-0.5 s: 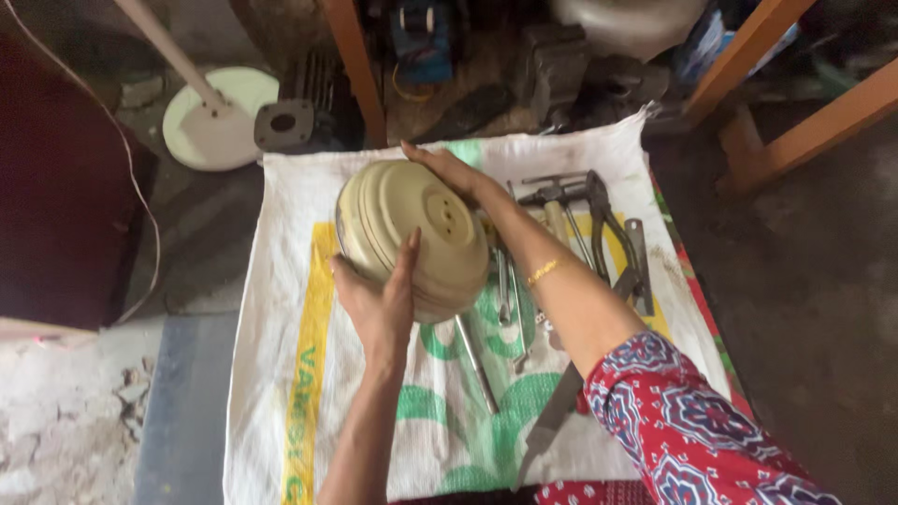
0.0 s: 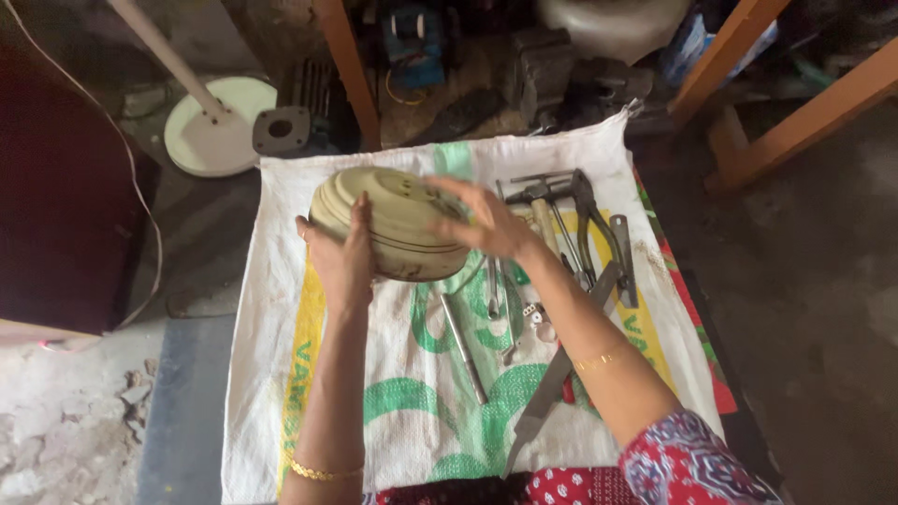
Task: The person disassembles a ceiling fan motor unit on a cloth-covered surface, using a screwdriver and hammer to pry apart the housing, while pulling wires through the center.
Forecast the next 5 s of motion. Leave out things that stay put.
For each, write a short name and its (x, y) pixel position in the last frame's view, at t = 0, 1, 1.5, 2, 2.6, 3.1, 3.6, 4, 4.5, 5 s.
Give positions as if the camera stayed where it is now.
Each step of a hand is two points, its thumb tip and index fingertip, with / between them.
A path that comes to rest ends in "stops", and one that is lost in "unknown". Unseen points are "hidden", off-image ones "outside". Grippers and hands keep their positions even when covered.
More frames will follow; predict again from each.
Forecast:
cream ceiling fan motor unit: (390, 224) (382, 208) (384, 208) (375, 211) (373, 206) (362, 212) (373, 209) (370, 212) (374, 218) (396, 213)
left hand: (363, 195)/(295, 214) (313, 171)/(310, 178) (313, 166)/(296, 173) (274, 196)/(293, 186) (277, 201)/(303, 190) (276, 225)/(281, 204) (263, 227)/(307, 202) (263, 226)/(303, 201) (272, 205)/(297, 195) (323, 138)/(328, 194)
right hand: (434, 236)/(422, 187) (448, 181)/(434, 178) (453, 179)/(437, 175) (422, 175)/(430, 176) (417, 178)/(414, 167) (305, 215)/(356, 185) (303, 235)/(346, 177) (305, 237)/(317, 193) (430, 153)/(427, 160) (498, 188)/(446, 185)

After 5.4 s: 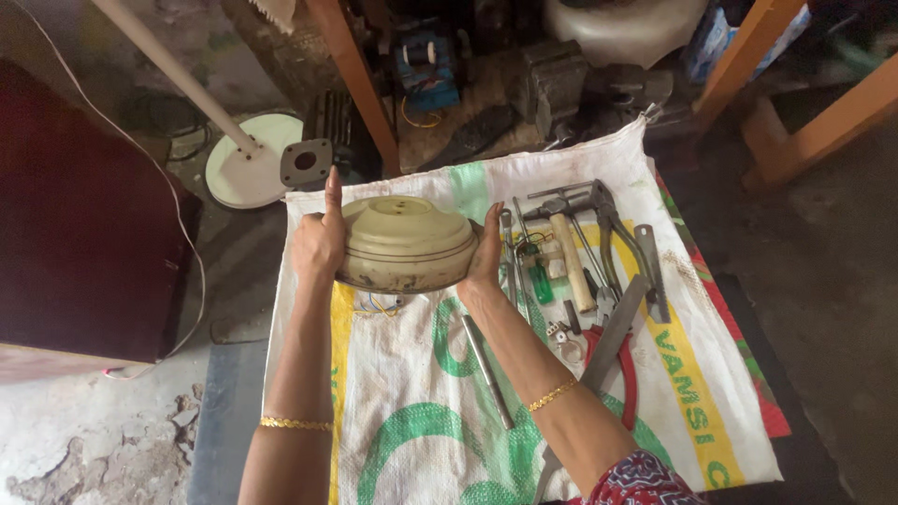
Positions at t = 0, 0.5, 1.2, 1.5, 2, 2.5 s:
cream ceiling fan motor unit: (404, 245) (399, 245) (390, 249) (383, 252) (374, 256) (385, 255)
green-handled screwdriver: (532, 257) (528, 258) (523, 260) (519, 260) (532, 271) (457, 331)
left hand: (333, 182)/(336, 232) (394, 323)/(373, 205) (392, 307)/(372, 217) (391, 306)/(375, 219) (382, 309)/(363, 223) (383, 309)/(385, 222)
right hand: (503, 207)/(448, 212) (509, 251)/(523, 233) (523, 296)/(540, 270) (504, 294)/(530, 270) (543, 286)/(549, 273) (443, 355)/(451, 341)

